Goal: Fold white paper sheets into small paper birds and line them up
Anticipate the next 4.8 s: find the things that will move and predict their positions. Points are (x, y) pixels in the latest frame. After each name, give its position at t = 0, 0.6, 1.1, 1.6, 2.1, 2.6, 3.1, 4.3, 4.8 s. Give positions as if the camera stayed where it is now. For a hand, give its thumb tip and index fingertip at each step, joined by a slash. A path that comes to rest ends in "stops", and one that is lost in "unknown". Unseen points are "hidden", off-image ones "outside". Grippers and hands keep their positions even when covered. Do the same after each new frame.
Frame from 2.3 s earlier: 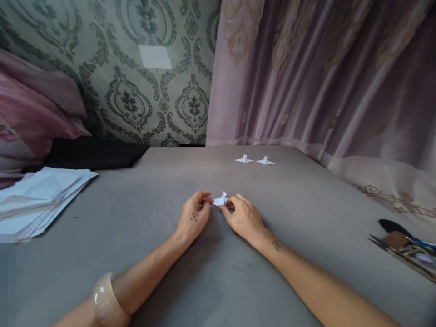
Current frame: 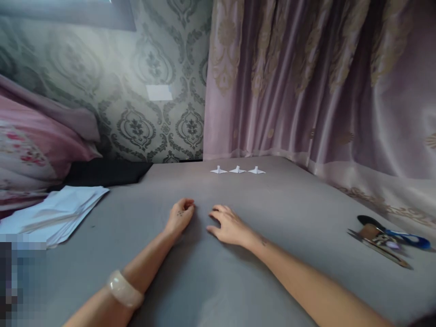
square white paper sheet: hidden hidden hidden hidden (70, 197) (172, 170) (215, 208) (217, 204) (210, 203)
left hand: (194, 205)/(196, 202) (73, 195)/(64, 198) (54, 210)/(67, 196) unknown
right hand: (207, 227)/(207, 216) (209, 226)/(207, 216) (209, 226)/(207, 215) (211, 225)/(207, 215) (212, 225)/(208, 216) (215, 223)/(209, 214) (240, 190)/(221, 207) (230, 208)/(223, 207) (235, 208)/(221, 202)

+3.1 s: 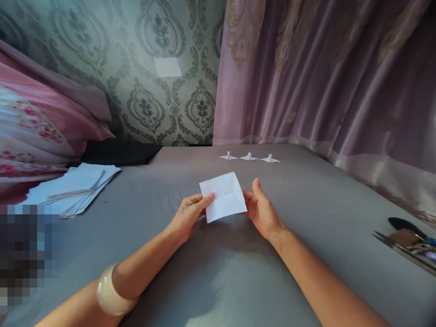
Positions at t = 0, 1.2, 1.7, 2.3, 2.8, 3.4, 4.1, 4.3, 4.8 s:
square white paper sheet: (223, 196) (226, 192) (218, 191) (220, 194) (225, 192) (219, 203) stops
left hand: (216, 195)/(220, 202) (211, 192)/(209, 190) (213, 194)/(213, 192) (215, 196)/(216, 193) (212, 197)/(208, 185) (211, 208)/(214, 210) (210, 205)/(207, 212) (208, 204)/(205, 212) (204, 204)/(204, 205)
right hand: (252, 180)/(230, 196) (239, 198)/(232, 196) (245, 198)/(230, 190) (231, 199)/(233, 185) (233, 199)/(231, 199) (232, 211)/(225, 212) (233, 205)/(231, 211) (232, 203)/(235, 211) (234, 203)/(238, 209)

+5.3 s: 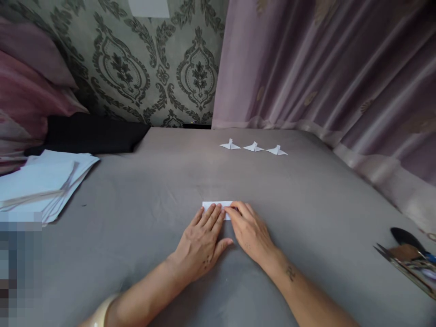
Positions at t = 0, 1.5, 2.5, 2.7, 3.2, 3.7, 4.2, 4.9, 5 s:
square white paper sheet: (219, 209) (224, 208) (225, 214) (227, 208) (231, 211) (234, 211) stops
left hand: (231, 241)/(226, 212) (220, 220)/(221, 218) (224, 213)/(222, 205) (219, 210)/(218, 203) (224, 220)/(226, 219) (230, 232)/(236, 218) (231, 219)/(233, 215) (231, 214)/(228, 212) (233, 214)/(230, 209)
right hand: (233, 218)/(223, 209) (240, 220)/(232, 209) (236, 220)/(225, 217) (234, 216)/(230, 219) (239, 212)/(239, 218) (243, 213)/(241, 212) (242, 222)/(238, 223) (240, 217)/(240, 205) (239, 215)/(241, 201)

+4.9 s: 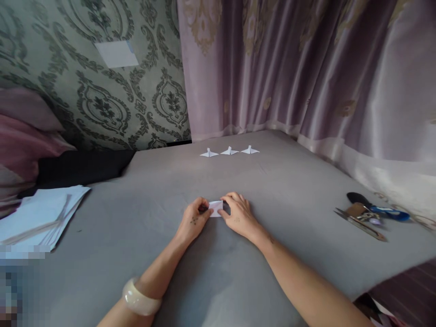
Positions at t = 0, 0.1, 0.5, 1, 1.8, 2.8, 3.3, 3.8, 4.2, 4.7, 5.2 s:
square white paper sheet: (216, 208) (216, 205) (214, 198) (210, 203) (210, 200) (210, 197) (208, 195) (207, 192) (206, 196) (206, 203) (203, 194)
left hand: (212, 209)/(209, 208) (212, 207)/(209, 204) (209, 202)/(209, 199) (208, 204)/(209, 205) (205, 198)/(206, 203) (207, 197)/(211, 200) (205, 197)/(208, 191) (207, 197)/(211, 193) (206, 209)/(209, 190) (200, 202)/(204, 203) (197, 196)/(191, 193)
right hand: (220, 210)/(220, 200) (219, 208)/(219, 196) (216, 203)/(214, 203) (217, 202)/(213, 201) (218, 200)/(217, 199) (220, 197)/(220, 189) (218, 203)/(211, 200) (215, 212)/(207, 202) (214, 214)/(205, 201) (214, 214)/(205, 205) (215, 212)/(208, 198)

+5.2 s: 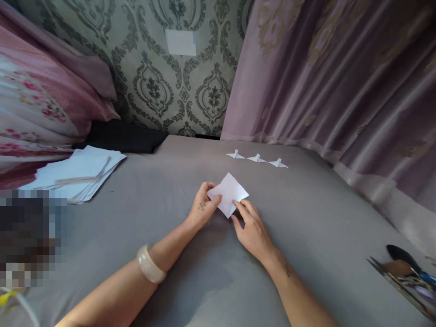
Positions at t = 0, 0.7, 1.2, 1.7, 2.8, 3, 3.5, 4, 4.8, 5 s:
square white paper sheet: (228, 194) (224, 197) (220, 198) (219, 198) (221, 198) (220, 197) (221, 198) (220, 197) (235, 198) (246, 200)
left hand: (223, 194)/(217, 189) (211, 198)/(217, 192) (212, 202)/(213, 206) (219, 208)/(225, 205) (225, 211)/(223, 216) (225, 210)/(223, 215) (222, 208)/(220, 210) (222, 208)/(220, 210) (223, 206)/(227, 202) (223, 208)/(228, 204)
right hand: (236, 216)/(232, 200) (228, 214)/(231, 196) (232, 212)/(228, 207) (233, 212)/(229, 206) (238, 215)/(232, 212) (238, 214)/(233, 213) (237, 210)/(236, 212) (238, 214)/(226, 208) (240, 211)/(234, 213) (243, 214)/(237, 214)

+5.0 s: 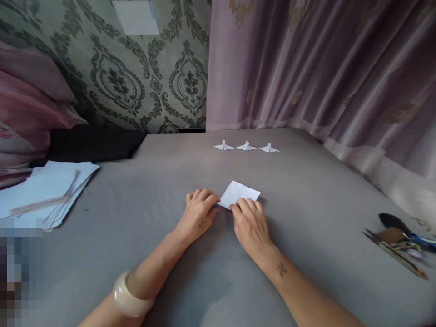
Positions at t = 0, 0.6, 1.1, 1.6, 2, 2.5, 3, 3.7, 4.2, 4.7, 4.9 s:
square white paper sheet: (238, 194) (236, 194) (237, 192) (237, 194) (234, 194) (232, 194) (231, 193) (231, 193) (232, 195) (235, 192) (229, 193)
left hand: (215, 207)/(220, 202) (219, 202)/(220, 204) (220, 203)/(224, 205) (228, 217)/(228, 212) (228, 217)/(230, 211) (216, 206)/(222, 208) (209, 198)/(213, 201) (206, 196)/(210, 198) (213, 201)/(220, 200) (217, 208)/(227, 205) (215, 206)/(223, 200)
right hand: (236, 210)/(230, 211) (233, 205)/(234, 208) (233, 203)/(234, 207) (249, 211)/(250, 212) (238, 214)/(233, 204) (228, 217)/(229, 205) (224, 217)/(223, 203) (226, 214)/(224, 207) (236, 212)/(238, 211) (243, 202)/(241, 202) (240, 201)/(236, 200)

